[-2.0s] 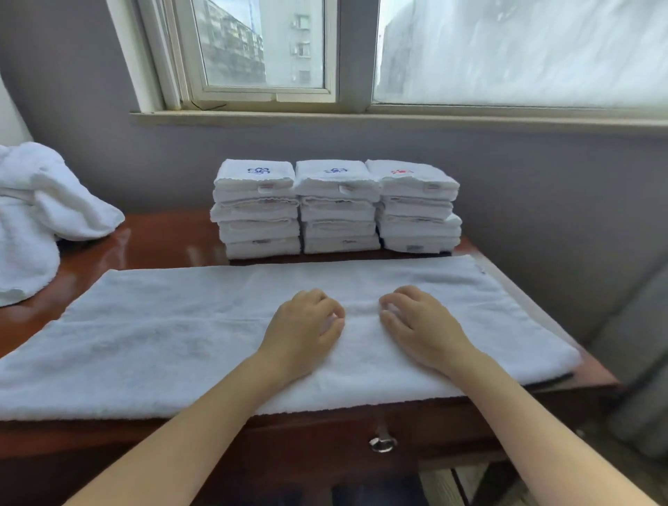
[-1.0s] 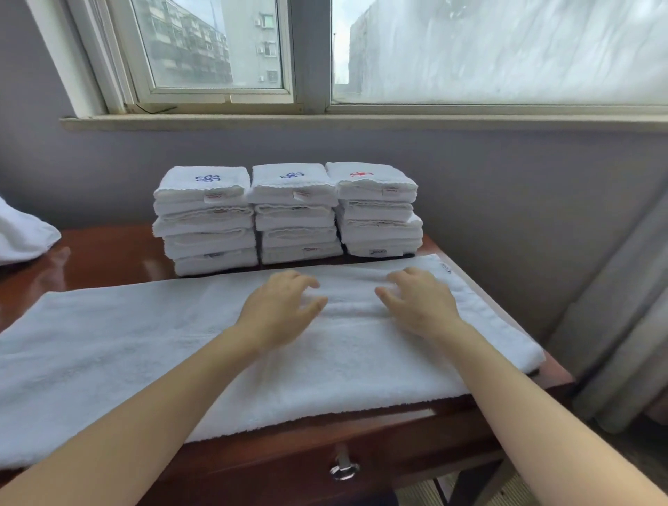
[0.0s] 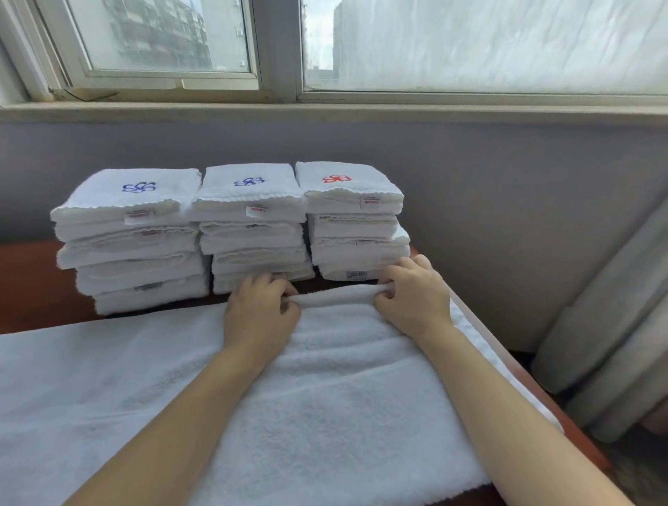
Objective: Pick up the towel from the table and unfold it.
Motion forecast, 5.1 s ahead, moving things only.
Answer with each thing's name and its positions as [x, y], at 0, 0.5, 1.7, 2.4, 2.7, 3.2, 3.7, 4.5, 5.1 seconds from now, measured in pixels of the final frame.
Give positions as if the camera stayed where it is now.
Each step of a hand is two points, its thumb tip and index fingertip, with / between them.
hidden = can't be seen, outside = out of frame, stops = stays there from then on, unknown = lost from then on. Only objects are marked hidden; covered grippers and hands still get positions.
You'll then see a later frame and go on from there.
white towel with red logo: [266, 391] [248, 397] [204, 454] [213, 393] [211, 398] [241, 388] [226, 388] [236, 400] [240, 383]
left hand: [287, 298]/[293, 293] [268, 293]/[257, 291] outside/[307, 431] [317, 396]/[320, 355] [169, 370]/[180, 352] outside outside outside outside
right hand: [388, 294]/[383, 288] [413, 278]/[404, 279] [391, 399]/[383, 358] [391, 336]/[390, 310] [227, 366]/[226, 367] [19, 377]/[16, 361] [22, 390]/[16, 398] [53, 372]/[28, 379] [78, 380]/[119, 331]

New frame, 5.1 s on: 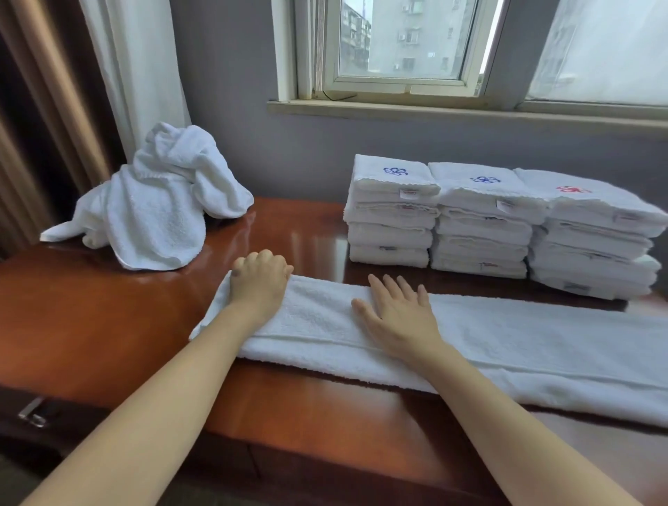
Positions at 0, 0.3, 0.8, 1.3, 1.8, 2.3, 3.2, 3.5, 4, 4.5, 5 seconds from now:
white towel with red logo: [464, 344] [461, 344] [464, 344] [464, 342] [519, 355] [562, 357] [513, 352] [471, 345] [417, 334] [429, 340] [447, 346]
left hand: [285, 261]/[279, 270] [339, 298]/[341, 280] [254, 292]/[233, 271] [254, 275]/[228, 275] [446, 264]/[431, 238] [424, 308]/[424, 281] [403, 304]/[413, 281] [369, 298]/[373, 276] [541, 343]/[541, 317] [606, 365]/[611, 340] [546, 281]/[545, 285]
right hand: [358, 299]/[372, 275] [359, 296]/[357, 272] [346, 305]/[348, 277] [332, 317]/[334, 287] [464, 228]/[411, 254] [484, 312]/[490, 281] [434, 327]/[436, 292] [396, 314]/[404, 281] [579, 342]/[575, 317] [638, 358]/[652, 325] [592, 291]/[577, 253]

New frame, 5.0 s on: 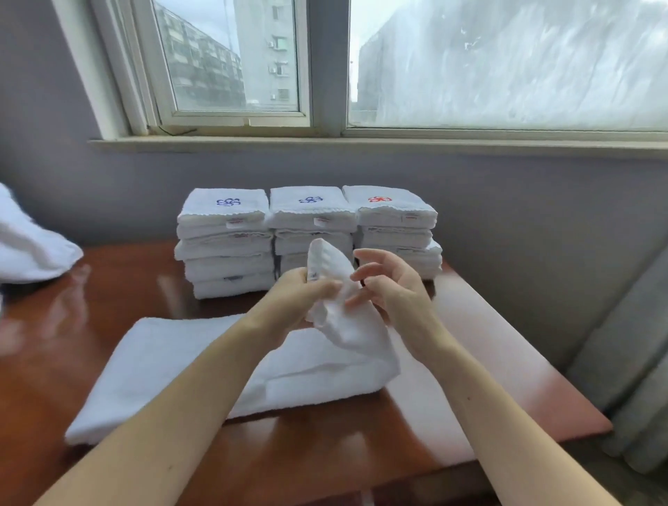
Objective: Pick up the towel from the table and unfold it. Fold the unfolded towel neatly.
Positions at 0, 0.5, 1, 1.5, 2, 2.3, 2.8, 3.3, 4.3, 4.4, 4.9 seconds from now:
white towel with red logo: [266, 365] [227, 352] [230, 358] [240, 367] [236, 354] [264, 364] [300, 363] [304, 359] [260, 264] [252, 240] [235, 177]
left hand: [340, 283]/[346, 286] [156, 297]/[170, 297] [122, 349]/[125, 335] [182, 326]/[195, 309] [176, 339]/[174, 328] [215, 350]/[196, 345] [222, 414]/[246, 384] [223, 446]/[251, 360] [147, 320]/[175, 230] [138, 278]/[163, 197] [152, 167]/[163, 122]
right hand: [371, 284]/[354, 255] [214, 304]/[205, 291] [197, 338]/[204, 322] [197, 344]/[203, 319] [253, 329]/[245, 317] [301, 338]/[305, 303] [340, 368]/[349, 321] [346, 407]/[345, 339] [304, 304]/[284, 232] [291, 265]/[268, 197] [263, 165]/[245, 125]

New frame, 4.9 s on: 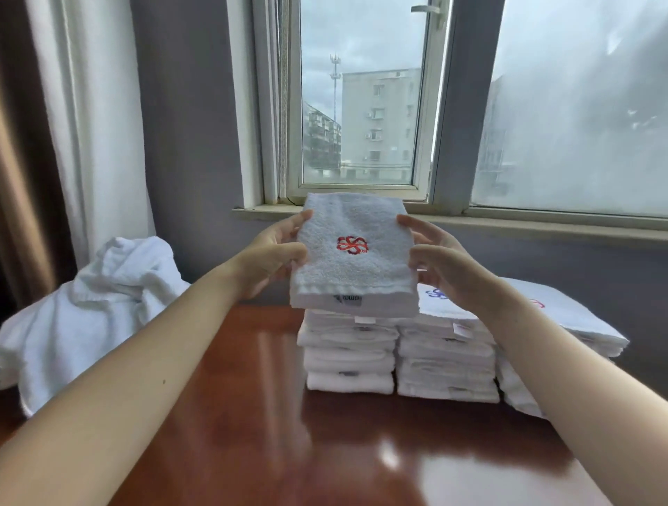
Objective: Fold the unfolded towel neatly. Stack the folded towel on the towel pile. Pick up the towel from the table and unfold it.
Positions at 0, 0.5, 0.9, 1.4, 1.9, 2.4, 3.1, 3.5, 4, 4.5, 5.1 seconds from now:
white towel with red logo: [353, 252] [353, 268] [351, 273] [345, 270] stops
white towel with red logo: [136, 271] [136, 271] [136, 271] [136, 271] [136, 271] [151, 278] [160, 294] [205, 399] outside outside outside
left hand: [305, 261]/[316, 214] [313, 269]/[318, 242] [313, 275]/[326, 267] [212, 344]/[208, 311] [114, 349]/[116, 317] [135, 301]/[133, 279] [109, 303]/[111, 267] [187, 368]/[198, 373] [283, 417]/[329, 409] [153, 304]/[194, 268] [424, 465]/[442, 453]
right hand: [410, 265]/[392, 221] [397, 273]/[383, 251] [392, 273]/[389, 268] [240, 326]/[223, 299] [172, 329]/[160, 306] [166, 288]/[174, 281] [178, 291]/[172, 293] [230, 372]/[230, 373] [367, 472]/[390, 471] [405, 416]/[422, 433] [518, 466]/[491, 444]

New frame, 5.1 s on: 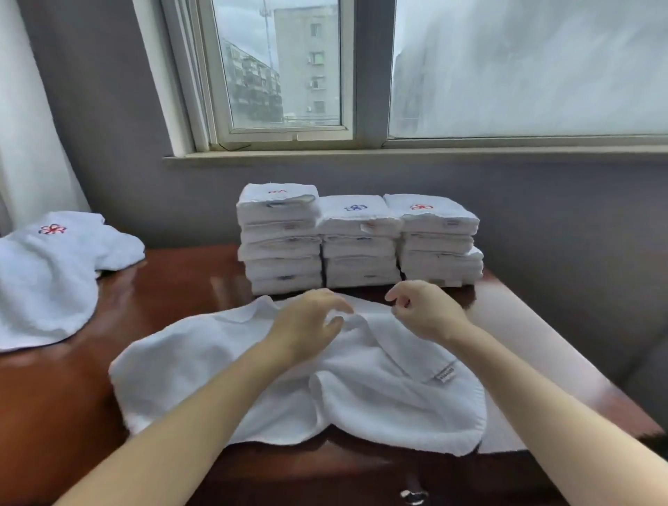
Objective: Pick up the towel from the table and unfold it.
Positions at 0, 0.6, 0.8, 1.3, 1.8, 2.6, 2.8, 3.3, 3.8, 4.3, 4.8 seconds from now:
white towel with red logo: [308, 376] [305, 380] [316, 373] [348, 365] [342, 376] [341, 376] [346, 368] [332, 364] [322, 362] [360, 370] [342, 363]
left hand: [337, 316]/[350, 308] [412, 353]/[411, 331] [390, 327]/[388, 303] [378, 286]/[382, 284] [412, 335]/[404, 335] [427, 342]/[437, 326] [424, 332]/[434, 313] [422, 316]/[431, 312] [421, 360]/[430, 360] [287, 311]/[296, 311] [186, 347]/[175, 330]
right hand: [400, 307]/[386, 300] [428, 350]/[422, 317] [461, 338]/[446, 317] [493, 272]/[470, 270] [516, 301]/[495, 302] [460, 345]/[463, 322] [454, 330]/[457, 306] [463, 310]/[462, 294] [480, 374]/[466, 373] [337, 317]/[328, 325] [205, 314]/[201, 316]

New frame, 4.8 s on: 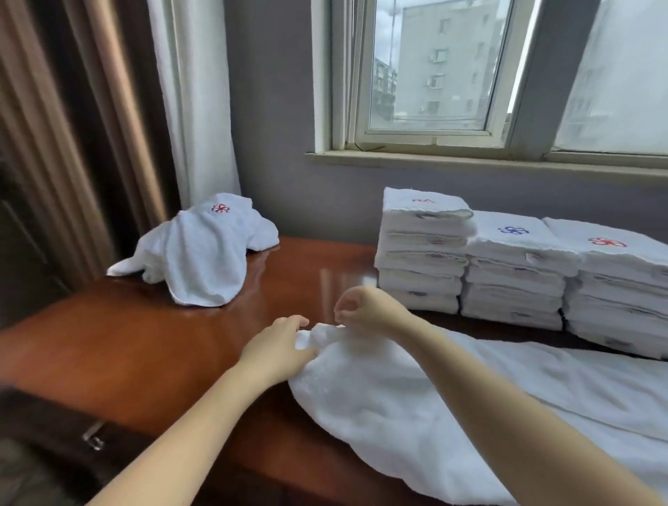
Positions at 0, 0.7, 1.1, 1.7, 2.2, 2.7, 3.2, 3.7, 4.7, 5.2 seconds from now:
white towel with red logo: [485, 412] [445, 402] [458, 398] [488, 403] [455, 390] [406, 406] [451, 423] [439, 422] [437, 419] [476, 442]
left hand: [320, 344]/[308, 322] [311, 322]/[298, 323] [340, 239]/[342, 239] [386, 242]/[371, 237] [306, 232]/[316, 238] [264, 337]/[260, 304] [360, 335]/[359, 338] [348, 316]/[354, 312] [345, 293]/[348, 295] [333, 320]/[335, 346]
right hand: [340, 315]/[335, 316] [333, 316]/[329, 318] [356, 258]/[340, 240] [406, 213]/[399, 185] [388, 211]/[373, 187] [325, 288]/[310, 278] [428, 348]/[413, 313] [448, 340]/[431, 332] [434, 328]/[436, 333] [427, 367]/[430, 372]

